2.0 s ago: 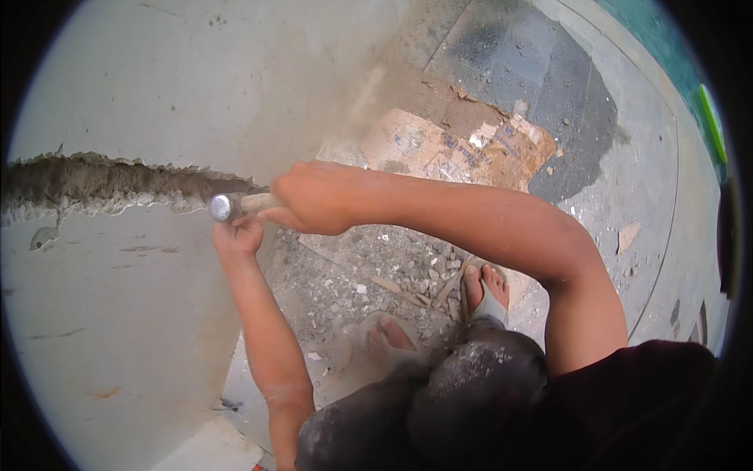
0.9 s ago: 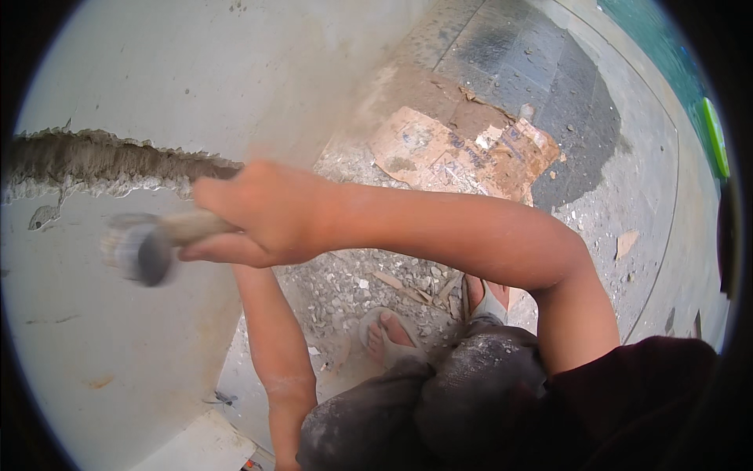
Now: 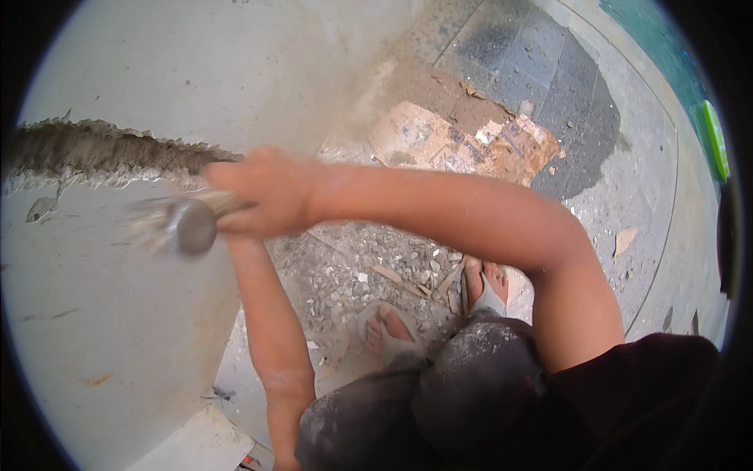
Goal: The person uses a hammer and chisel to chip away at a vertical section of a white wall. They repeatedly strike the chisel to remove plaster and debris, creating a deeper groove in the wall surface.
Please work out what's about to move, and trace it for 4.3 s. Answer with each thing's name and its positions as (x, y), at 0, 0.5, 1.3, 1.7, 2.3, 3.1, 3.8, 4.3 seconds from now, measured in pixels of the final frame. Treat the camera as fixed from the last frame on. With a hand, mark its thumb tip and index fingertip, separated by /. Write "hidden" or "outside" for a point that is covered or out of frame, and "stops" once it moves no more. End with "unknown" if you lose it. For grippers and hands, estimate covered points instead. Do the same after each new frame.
wooden-handled club hammer: (200, 215) (248, 191) (173, 227) (123, 229) (376, 170) (393, 191) (427, 196) (417, 207)
steel chisel: hidden hidden hidden hidden (246, 193) (285, 204) (378, 269) (319, 266)
left hand: (227, 184)/(239, 176) (231, 178)/(241, 169) (225, 180)/(234, 172) (229, 183)/(239, 177) (229, 216)/(222, 209) (332, 208)/(330, 227) (393, 247)/(382, 265) (326, 237)/(327, 238)
right hand: (203, 231)/(230, 209) (241, 217)/(268, 199) (201, 229)/(233, 207) (180, 243)/(223, 218) (369, 184)/(393, 213) (394, 200)/(416, 231) (423, 204)/(435, 233) (416, 218)/(431, 244)

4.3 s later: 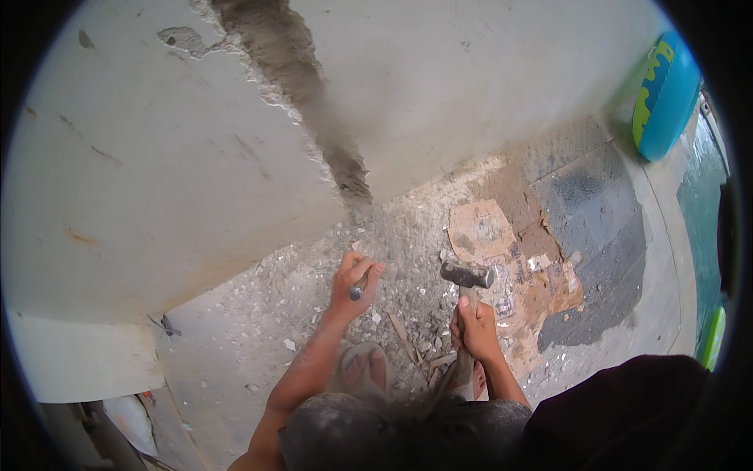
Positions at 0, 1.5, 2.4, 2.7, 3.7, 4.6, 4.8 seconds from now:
wooden-handled club hammer: (468, 291) (395, 285) (415, 259) (451, 281) (409, 274) (460, 288) (439, 307)
steel chisel: (358, 286) (369, 222) (377, 211) (391, 251) (370, 221) (380, 244) (374, 237)
left hand: (380, 268)/(379, 268) (385, 213)/(376, 215) (393, 212)/(391, 210) (405, 243)/(396, 245) (385, 206)/(377, 213) (396, 233)/(385, 239) (390, 223)/(380, 229)
right hand: (464, 298)/(460, 324) (400, 310)/(414, 292) (418, 273)/(431, 265) (447, 295)/(444, 295) (412, 297)/(422, 281) (450, 307)/(450, 315) (433, 320)/(440, 312)

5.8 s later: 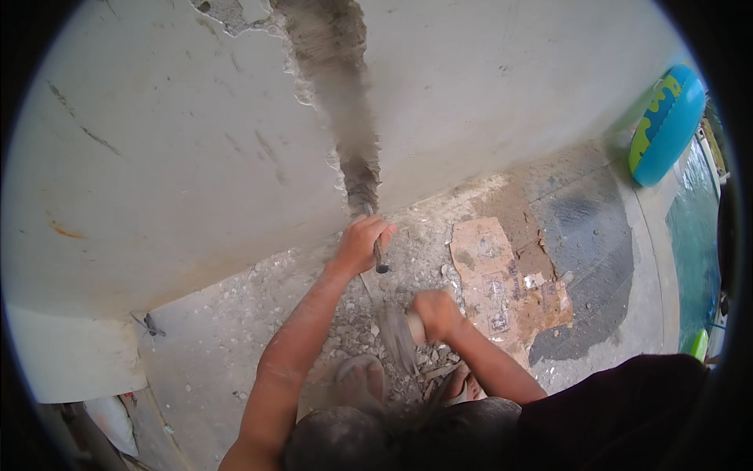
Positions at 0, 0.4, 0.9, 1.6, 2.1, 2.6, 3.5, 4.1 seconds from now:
wooden-handled club hammer: (407, 330) (405, 292) (424, 303) (484, 297) (546, 286) (517, 271) (529, 310) (414, 298)
steel chisel: (376, 245) (380, 239) (387, 238) (405, 254) (404, 223) (401, 220) (389, 225) (378, 244)
left hand: (393, 230)/(382, 235) (396, 229)/(388, 232) (401, 223)/(392, 228) (412, 237)/(399, 243) (400, 225)/(400, 219) (396, 224)/(398, 220) (392, 228)/(390, 224) (387, 228)/(379, 234)
right hand: (399, 328)/(417, 309) (407, 312)/(422, 297) (424, 307)/(432, 299) (477, 307)/(468, 309) (553, 295)/(530, 280) (507, 268)/(492, 276) (490, 291)/(474, 297) (411, 309)/(420, 302)

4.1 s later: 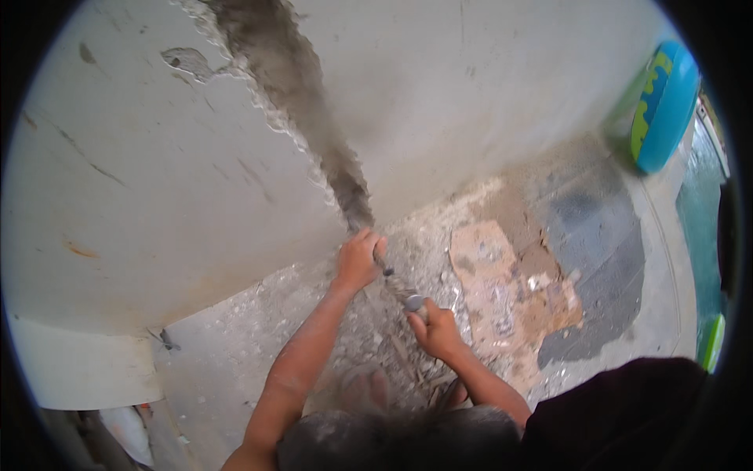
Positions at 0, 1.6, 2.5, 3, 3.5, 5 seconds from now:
wooden-handled club hammer: (412, 304) (442, 322) (434, 325) (455, 329) (437, 321) (413, 358)
steel chisel: (375, 253) (327, 342) (319, 340) (393, 275) (338, 340) (372, 259)
left hand: (383, 237)/(375, 243) (345, 317)/(339, 317) (330, 323)/(322, 325) (412, 281)/(403, 279) (350, 316)/(343, 320) (389, 245)/(378, 253)
right hand: (409, 314)/(418, 307) (431, 332)/(429, 336) (422, 336)/(422, 336) (442, 337)/(441, 342) (429, 331)/(431, 341) (401, 338)/(410, 320)

